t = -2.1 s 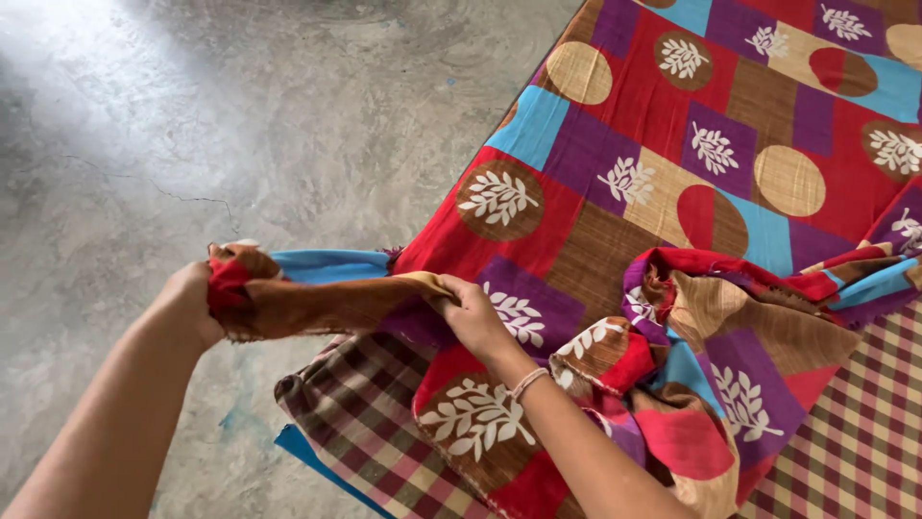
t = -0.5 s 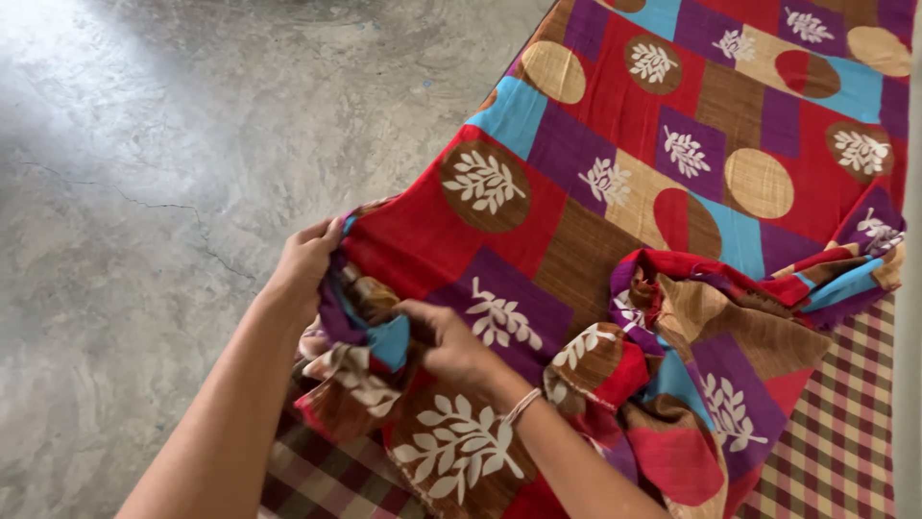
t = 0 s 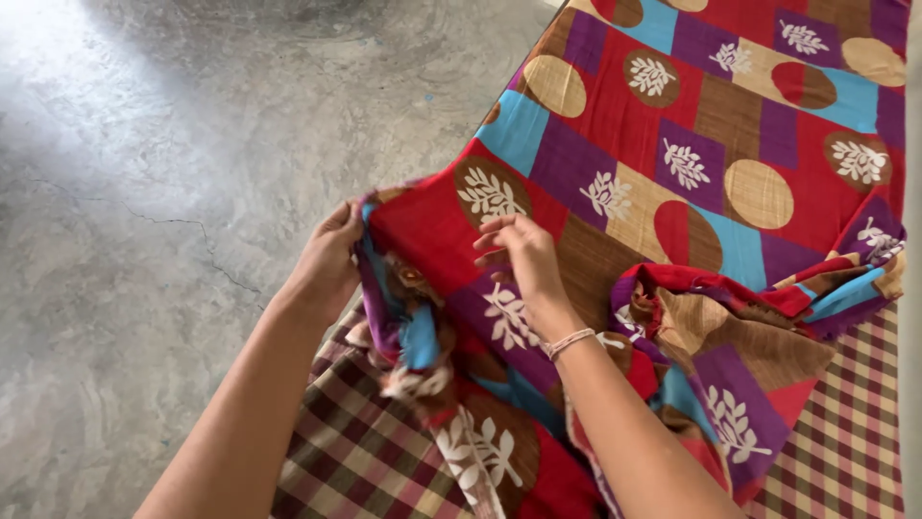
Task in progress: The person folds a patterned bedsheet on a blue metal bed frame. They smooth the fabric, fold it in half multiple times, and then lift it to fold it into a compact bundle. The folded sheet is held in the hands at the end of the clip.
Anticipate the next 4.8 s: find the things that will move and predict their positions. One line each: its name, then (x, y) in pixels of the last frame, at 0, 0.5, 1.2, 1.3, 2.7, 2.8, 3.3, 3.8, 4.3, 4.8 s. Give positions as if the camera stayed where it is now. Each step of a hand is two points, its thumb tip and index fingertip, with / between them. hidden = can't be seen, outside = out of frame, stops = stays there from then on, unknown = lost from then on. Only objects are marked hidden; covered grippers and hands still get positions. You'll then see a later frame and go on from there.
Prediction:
multicoloured leaf-patterned bedsheet: (663, 245) (691, 217) (656, 235) (661, 260) (641, 283) (634, 280) (633, 301) (645, 310) (669, 316) (677, 285)
left hand: (367, 211)/(384, 204) (523, 308)/(543, 272) (410, 257)/(424, 247) (377, 245)/(395, 243) (455, 186)/(469, 193) (464, 186)/(473, 191) (482, 181)/(491, 188) (509, 194)/(535, 178) (545, 148)/(547, 174) (576, 90)/(568, 99)
right hand: (501, 236)/(486, 230) (503, 239)/(499, 230) (465, 270)/(475, 264) (466, 290)/(486, 280) (543, 230)/(552, 246) (520, 222)/(547, 238) (504, 217)/(525, 213) (537, 185)/(538, 196) (595, 137)/(593, 144) (574, 115)/(568, 134)

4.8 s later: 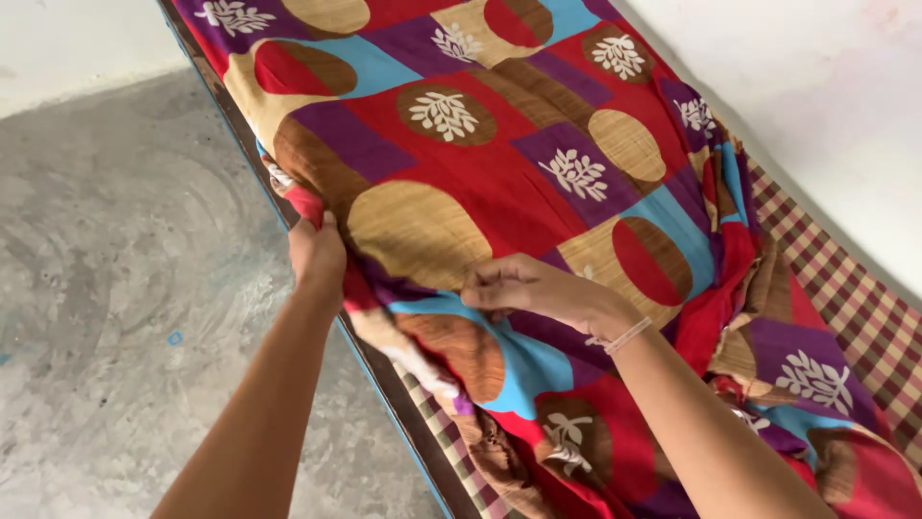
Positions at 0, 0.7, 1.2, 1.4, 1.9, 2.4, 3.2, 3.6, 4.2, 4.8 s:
multicoloured leaf-patterned bedsheet: (555, 223) (534, 186) (522, 172) (520, 177) (520, 177) (520, 177) (521, 156) (523, 161) (521, 156) (529, 160)
left hand: (330, 209)/(326, 218) (481, 281)/(467, 289) (391, 235)/(369, 221) (347, 189)/(339, 179) (258, 170)/(261, 165) (266, 128)/(270, 131) (253, 94)/(260, 102) (252, 97)/(254, 105) (252, 32)/(213, 57) (246, 16)/(255, 15)
right hand: (466, 309)/(467, 315) (447, 244)/(454, 235) (444, 219)/(448, 224) (424, 189)/(422, 198) (348, 197)/(355, 195) (322, 135)/(340, 141) (280, 121)/(307, 97) (302, 66)/(312, 75) (281, 18)/(286, 36) (268, 47)/(284, 74)

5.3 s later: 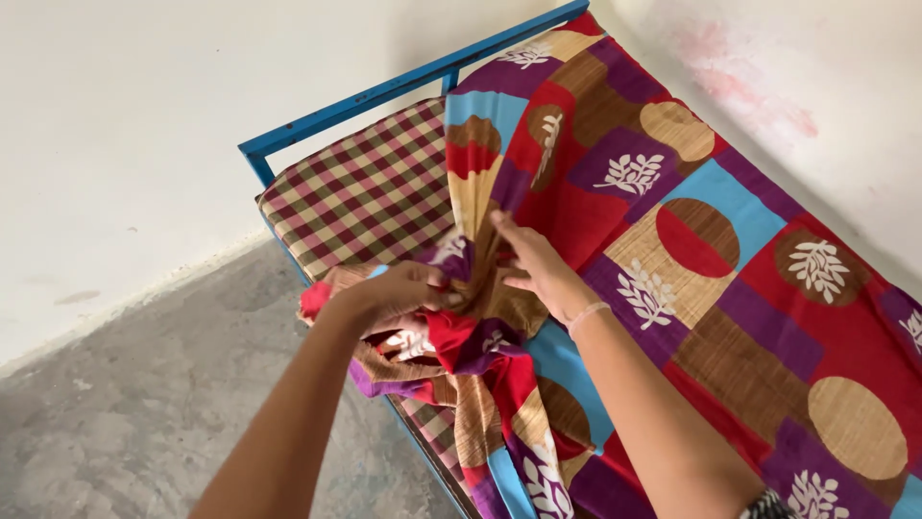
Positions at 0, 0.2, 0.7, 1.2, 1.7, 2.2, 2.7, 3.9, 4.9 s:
multicoloured leaf-patterned bedsheet: (648, 296) (655, 296) (666, 314) (640, 332) (629, 314) (565, 288) (525, 278) (414, 217) (323, 126)
left hand: (456, 303)/(451, 301) (476, 323)/(461, 322) (421, 240)/(425, 248) (502, 195)/(486, 214) (496, 172)/(519, 162) (441, 162)/(482, 165) (423, 126)/(425, 92) outside (237, 367)/(217, 307)
right hand: (500, 218)/(502, 233) (495, 242)/(482, 242) (543, 229)/(538, 243) (527, 255)/(544, 266) (531, 206)/(549, 247) (548, 183)/(551, 151) (621, 68)/(588, 64) (524, 220)/(522, 179) unknown

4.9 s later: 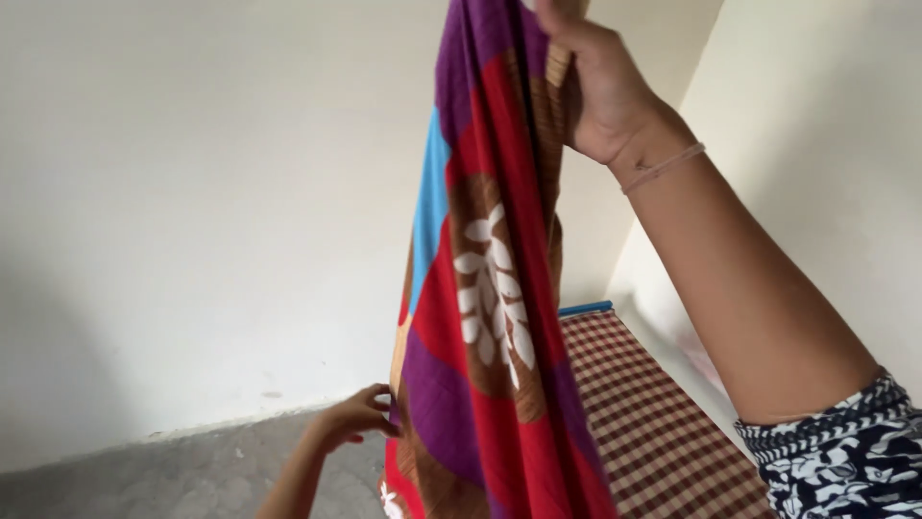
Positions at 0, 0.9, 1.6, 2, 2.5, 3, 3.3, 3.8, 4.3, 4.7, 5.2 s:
multicoloured leaf-patterned bedsheet: (483, 310) (429, 399) (410, 398) (437, 347) (387, 319) (411, 367) (330, 364) (334, 363) (292, 396) (331, 351) (269, 356)
left hand: (398, 432)/(395, 397) (181, 277)/(193, 296) (303, 148)/(319, 144) (331, 300)/(331, 299) (332, 266)/(259, 218) (34, 187)/(105, 191) outside outside outside (288, 72)/(221, 89) (200, 58)/(114, 72)
right hand: outside/(517, 55) (553, 214)/(567, 220) (388, 236)/(369, 235) (429, 89)/(426, 85) (368, 28)/(351, 43) (501, 10)/(529, 17) outside/(559, 15) (524, 99)/(508, 108) outside/(473, 25) outside (271, 206)/(281, 201)

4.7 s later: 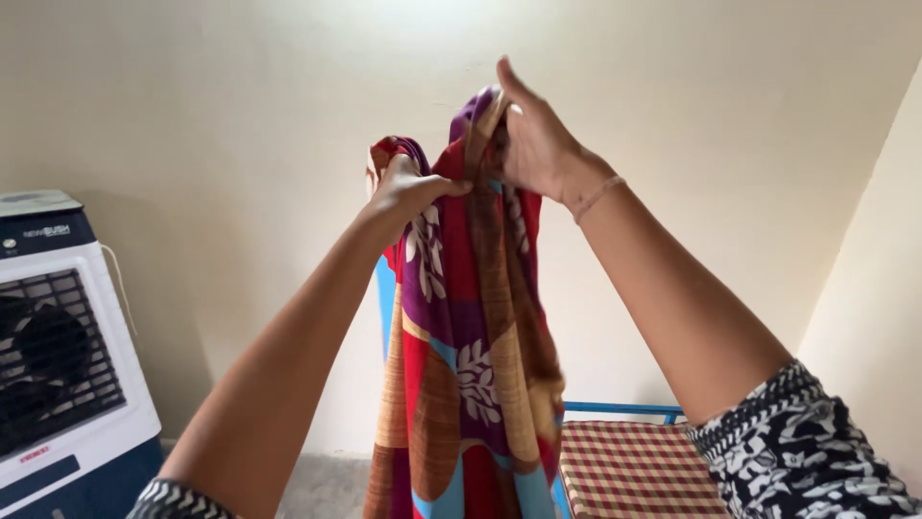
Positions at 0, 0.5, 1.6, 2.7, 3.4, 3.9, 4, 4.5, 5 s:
multicoloured leaf-patterned bedsheet: (461, 346) (428, 353) (494, 349) (432, 399) (412, 390) (394, 425) (395, 417) (425, 405) (512, 391)
left hand: (466, 191)/(435, 200) (430, 187)/(394, 195) (481, 252)/(458, 237) (297, 245)/(289, 252) (223, 324)/(229, 333) (218, 362)/(194, 377) (222, 339)/(223, 343) (256, 333)/(249, 340) (354, 310)/(360, 283)
right hand: (498, 64)/(469, 110) (446, 259)/(454, 263) (504, 156)/(494, 169) (495, 262)/(501, 217) (539, 215)/(552, 221) (577, 243)/(567, 252) (575, 240)/(570, 245) (603, 245)/(603, 237) (805, 257)/(848, 255)

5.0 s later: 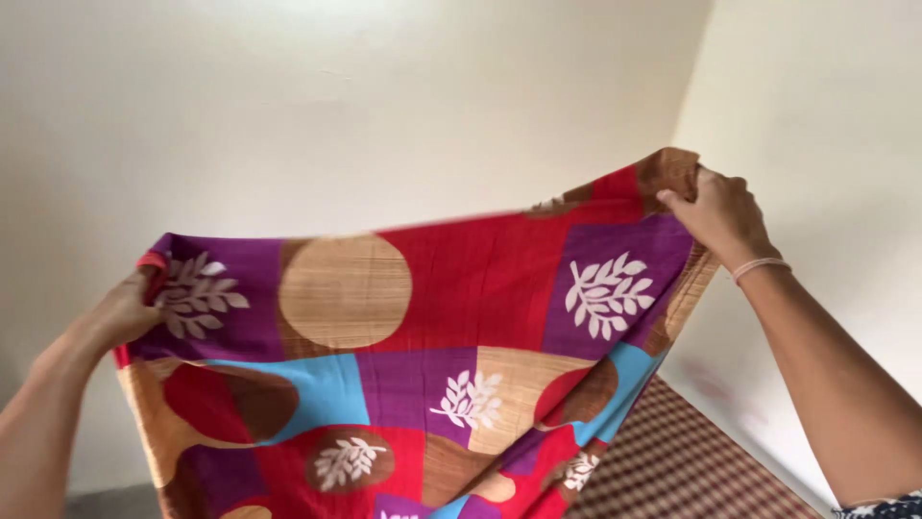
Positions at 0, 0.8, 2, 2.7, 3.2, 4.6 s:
multicoloured leaf-patterned bedsheet: (411, 368) (553, 346) (579, 367) (619, 396) (606, 362) (531, 342)
left hand: (159, 314)/(157, 274) (344, 172)/(341, 159) (376, 190)/(368, 198) (623, 265)/(566, 195) (599, 253)/(546, 164) (518, 185)/(545, 200)
right hand: (658, 196)/(683, 192) outside outside (792, 208)/(806, 126) (791, 217)/(785, 188) (589, 226)/(603, 230)

